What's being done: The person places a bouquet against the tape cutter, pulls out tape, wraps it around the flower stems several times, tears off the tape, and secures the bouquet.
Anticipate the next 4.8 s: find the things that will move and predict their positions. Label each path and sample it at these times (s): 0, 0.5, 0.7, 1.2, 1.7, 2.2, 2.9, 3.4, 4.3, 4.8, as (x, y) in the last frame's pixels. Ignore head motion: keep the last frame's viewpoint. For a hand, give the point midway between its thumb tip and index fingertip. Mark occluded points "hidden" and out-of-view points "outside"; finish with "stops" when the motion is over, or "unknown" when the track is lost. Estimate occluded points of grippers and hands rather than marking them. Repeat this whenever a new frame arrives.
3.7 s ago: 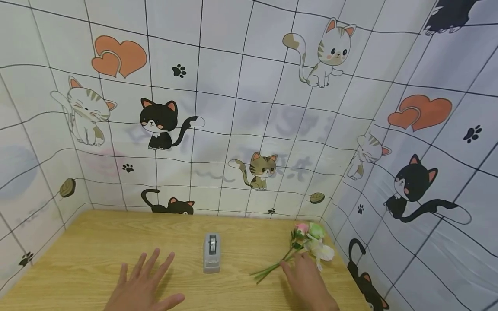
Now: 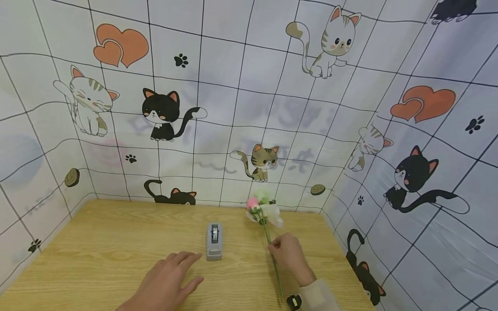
bouquet of pink, green and white flowers: (263, 218) (243, 214) (236, 213) (211, 217) (192, 234) (172, 245) (160, 274) (164, 277) stops
left hand: (206, 268) (199, 264) (197, 264) (196, 265) (200, 264) (207, 260) (213, 248) stops
right hand: (272, 248) (256, 248) (250, 247) (234, 253) (222, 262) (216, 274) (214, 283) (217, 275) (218, 250) (217, 250)

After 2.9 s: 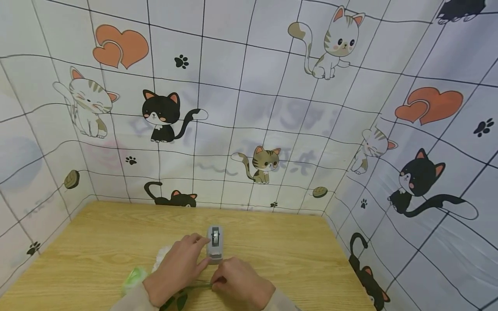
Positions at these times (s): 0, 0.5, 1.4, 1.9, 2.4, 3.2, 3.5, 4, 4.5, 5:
right hand: (214, 288) (218, 279) (218, 254) (217, 254) (220, 244) (220, 248) (219, 249) (222, 256) (220, 269) (220, 283)

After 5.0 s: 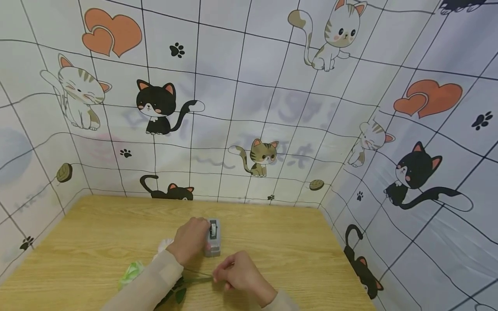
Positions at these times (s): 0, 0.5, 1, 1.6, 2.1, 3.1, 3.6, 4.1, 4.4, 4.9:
left hand: (212, 242) (212, 242) (212, 242) (212, 242) (212, 242) (212, 243) (211, 250) (214, 280) stops
right hand: (218, 276) (221, 282) (217, 284) (212, 279) (211, 284) (211, 286) (216, 282) (216, 280) stops

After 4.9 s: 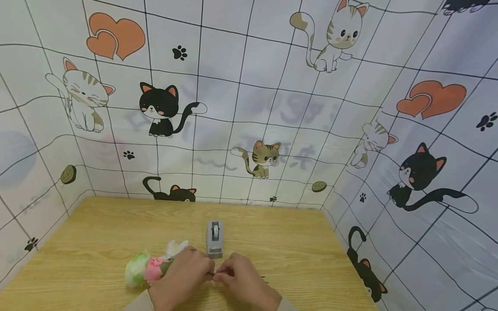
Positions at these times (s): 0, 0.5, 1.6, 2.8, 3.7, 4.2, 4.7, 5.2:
bouquet of pink, green and white flowers: (165, 268) (165, 262) (160, 265) (178, 251) (176, 254) stops
left hand: (215, 281) (212, 274) (217, 264) (213, 262) (211, 258) stops
right hand: (216, 280) (220, 276) (219, 272) (219, 268) (219, 270) (220, 268) stops

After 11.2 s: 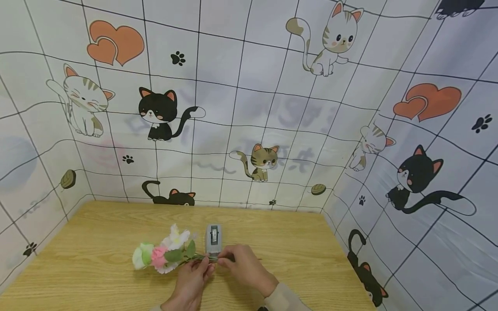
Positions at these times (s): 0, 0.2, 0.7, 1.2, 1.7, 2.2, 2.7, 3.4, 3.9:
bouquet of pink, green and white flowers: (173, 255) (174, 256) (175, 259) (175, 260) (176, 259) (175, 259) (175, 259) (173, 260) (190, 233)
left hand: (213, 258) (213, 260) (224, 270) (222, 265) (217, 267) (215, 267) (214, 268) (217, 264) (219, 259)

